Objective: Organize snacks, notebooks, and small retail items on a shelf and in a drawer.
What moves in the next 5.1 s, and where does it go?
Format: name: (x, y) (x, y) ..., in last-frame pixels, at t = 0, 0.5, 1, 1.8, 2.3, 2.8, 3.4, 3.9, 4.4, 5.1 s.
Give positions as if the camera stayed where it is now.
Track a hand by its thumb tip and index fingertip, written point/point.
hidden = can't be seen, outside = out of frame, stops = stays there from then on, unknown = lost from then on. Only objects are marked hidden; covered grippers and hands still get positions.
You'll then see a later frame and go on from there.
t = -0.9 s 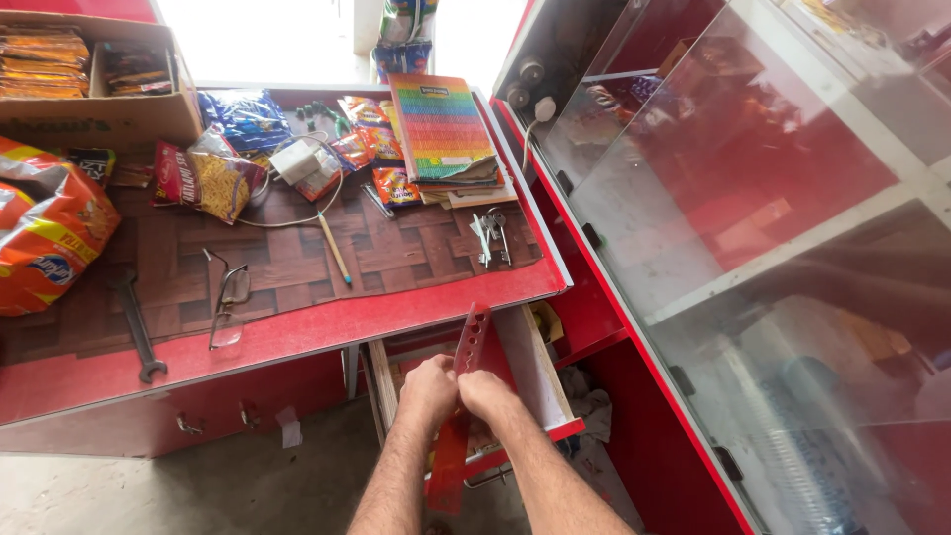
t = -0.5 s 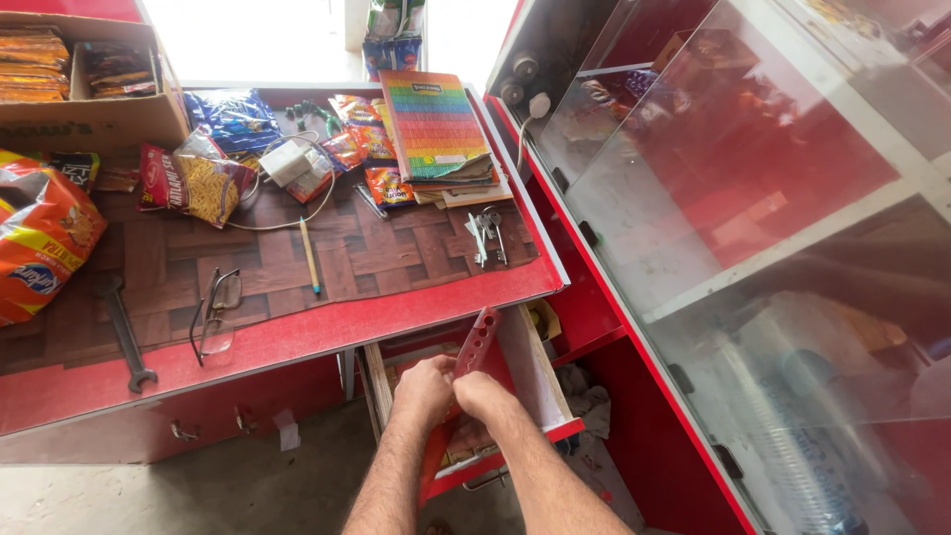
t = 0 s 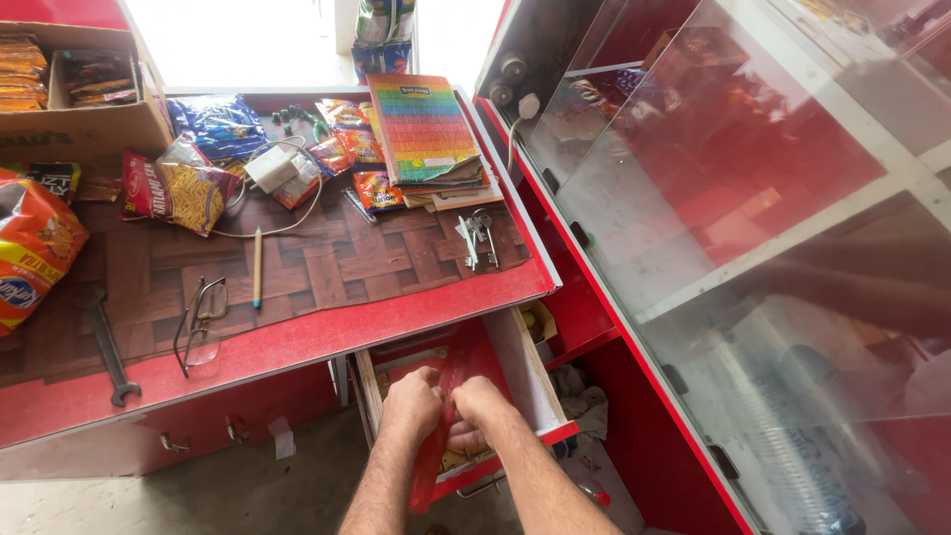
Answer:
red translucent plastic ruler: (443, 416) (473, 395) hidden hidden hidden hidden hidden hidden hidden hidden
dark metal wrench: (107, 348) (107, 348) (107, 348) (107, 348) (107, 348) (107, 348) (109, 345) (111, 343) (217, 306) (443, 389)
left hand: (439, 389)/(435, 372) (464, 366)/(460, 347) (456, 359)/(446, 352) (295, 340)/(290, 322) (234, 327)/(188, 307) (193, 331)/(145, 317) (84, 358)/(62, 349) (136, 342)/(102, 345) (197, 310)/(208, 297) (436, 364)/(435, 363)
right hand: (453, 401)/(446, 407) (473, 379)/(485, 340) (465, 364)/(468, 355) (298, 343)/(301, 323) (267, 343)/(229, 299) (253, 342)/(216, 289) (120, 354)/(109, 332) (122, 329)/(112, 325) (205, 306)/(211, 302) (452, 372)/(454, 366)

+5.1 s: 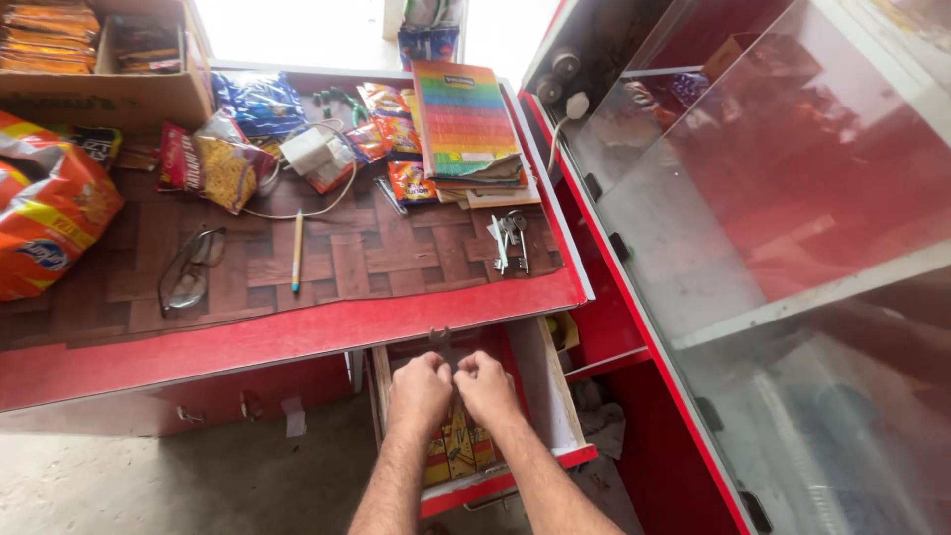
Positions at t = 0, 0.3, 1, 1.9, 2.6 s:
dark metal wrench: (450, 389) (465, 387) (489, 414) hidden hidden
left hand: (445, 365)/(444, 363) (462, 372)/(459, 366) (483, 363)/(484, 350) (467, 357)/(460, 342) (375, 334)/(360, 299)
right hand: (461, 373)/(464, 367) (471, 381)/(477, 373) (492, 370)/(502, 367) (481, 345)/(485, 341) (382, 336)/(386, 306)

